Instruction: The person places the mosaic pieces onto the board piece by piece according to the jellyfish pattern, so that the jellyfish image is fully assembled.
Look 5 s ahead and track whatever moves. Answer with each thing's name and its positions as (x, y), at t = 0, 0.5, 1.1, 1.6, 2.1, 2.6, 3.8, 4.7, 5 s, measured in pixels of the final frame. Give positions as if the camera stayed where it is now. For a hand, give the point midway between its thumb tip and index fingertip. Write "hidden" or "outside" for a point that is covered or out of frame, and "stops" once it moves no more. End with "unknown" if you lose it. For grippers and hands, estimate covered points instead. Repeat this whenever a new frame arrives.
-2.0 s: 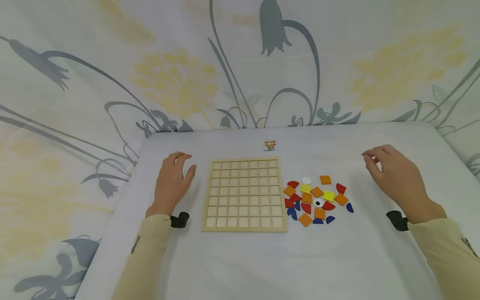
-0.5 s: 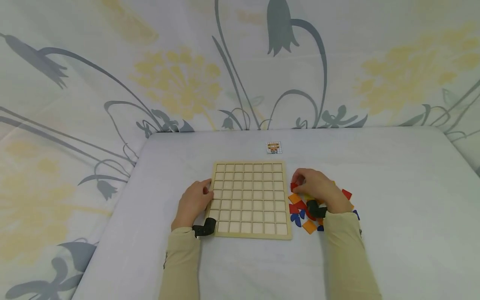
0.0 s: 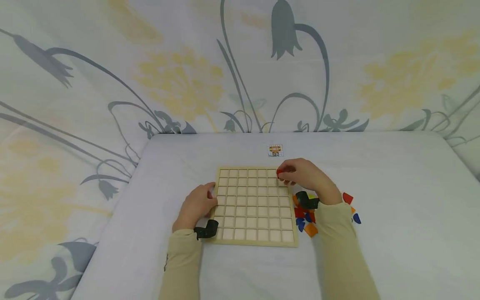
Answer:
red quarter-circle tile: (281, 172) (250, 171) (237, 184) stops
right hand: (279, 174) (251, 171) (239, 181) (239, 182) (253, 182) (278, 177) (313, 179) (329, 187) (324, 178)

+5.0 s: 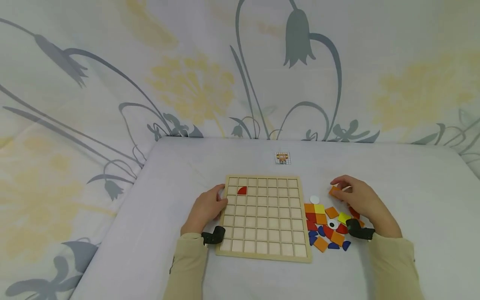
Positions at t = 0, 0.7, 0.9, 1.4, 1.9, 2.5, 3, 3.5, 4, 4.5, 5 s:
orange square tile: (335, 191) (310, 195) (303, 194) (278, 196) (264, 188) (254, 189) stops
right hand: (332, 188) (308, 189) (302, 190) (278, 192) (265, 183) (254, 184) (253, 186) (254, 185) (253, 186) (265, 185) (289, 186)

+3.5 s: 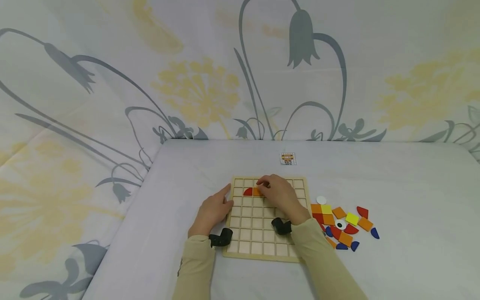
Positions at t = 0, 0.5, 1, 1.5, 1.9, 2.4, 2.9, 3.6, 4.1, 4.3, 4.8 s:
orange square tile: (339, 212) (339, 212) (339, 212) (339, 212) (339, 212) (339, 212) (339, 212) (339, 211) (341, 208) (341, 205) (331, 193)
right hand: (260, 186) (259, 187) (270, 186) (295, 187) (313, 192) (328, 198) (337, 207) (338, 211) (338, 209) (335, 205) (325, 193)

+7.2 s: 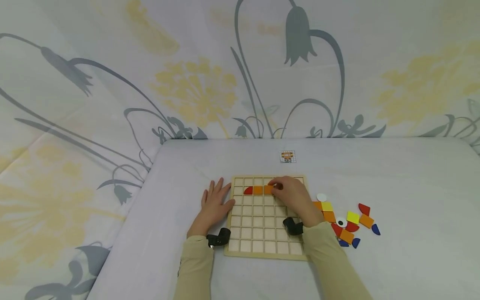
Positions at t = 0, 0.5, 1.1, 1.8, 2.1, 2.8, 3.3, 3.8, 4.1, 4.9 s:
orange square tile: (317, 206) (317, 206) (317, 206) (317, 206) (317, 206) (317, 206) (317, 207) (319, 207) (317, 202) (297, 200)
right hand: (271, 188) (271, 186) (282, 184) (308, 193) (313, 199) (315, 205) (315, 205) (316, 206) (314, 203) (296, 198)

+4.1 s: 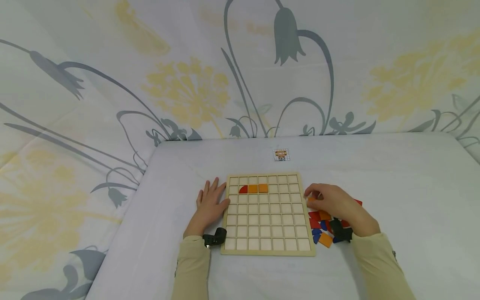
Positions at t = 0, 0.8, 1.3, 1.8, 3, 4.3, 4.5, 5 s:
orange square tile: (311, 198) (291, 197) (283, 195) (275, 189) stops
right hand: (308, 200) (290, 195) (282, 192) (274, 185) (272, 185) (275, 186) (278, 183) (298, 185)

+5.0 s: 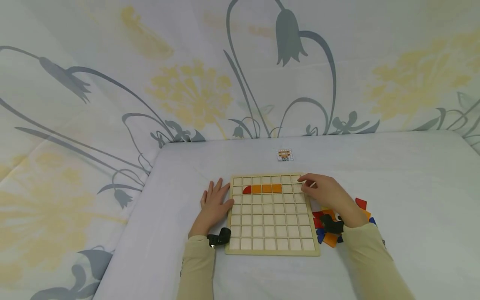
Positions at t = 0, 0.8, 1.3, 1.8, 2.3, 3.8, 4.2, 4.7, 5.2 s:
red quarter-circle tile: (361, 203) (361, 203) (361, 203) (360, 200) (362, 197) (309, 183) (296, 186) (287, 187) (286, 187)
right hand: (302, 185) (346, 189) (356, 198) (357, 204) (359, 196) (309, 182) (296, 183) (288, 185) (287, 187)

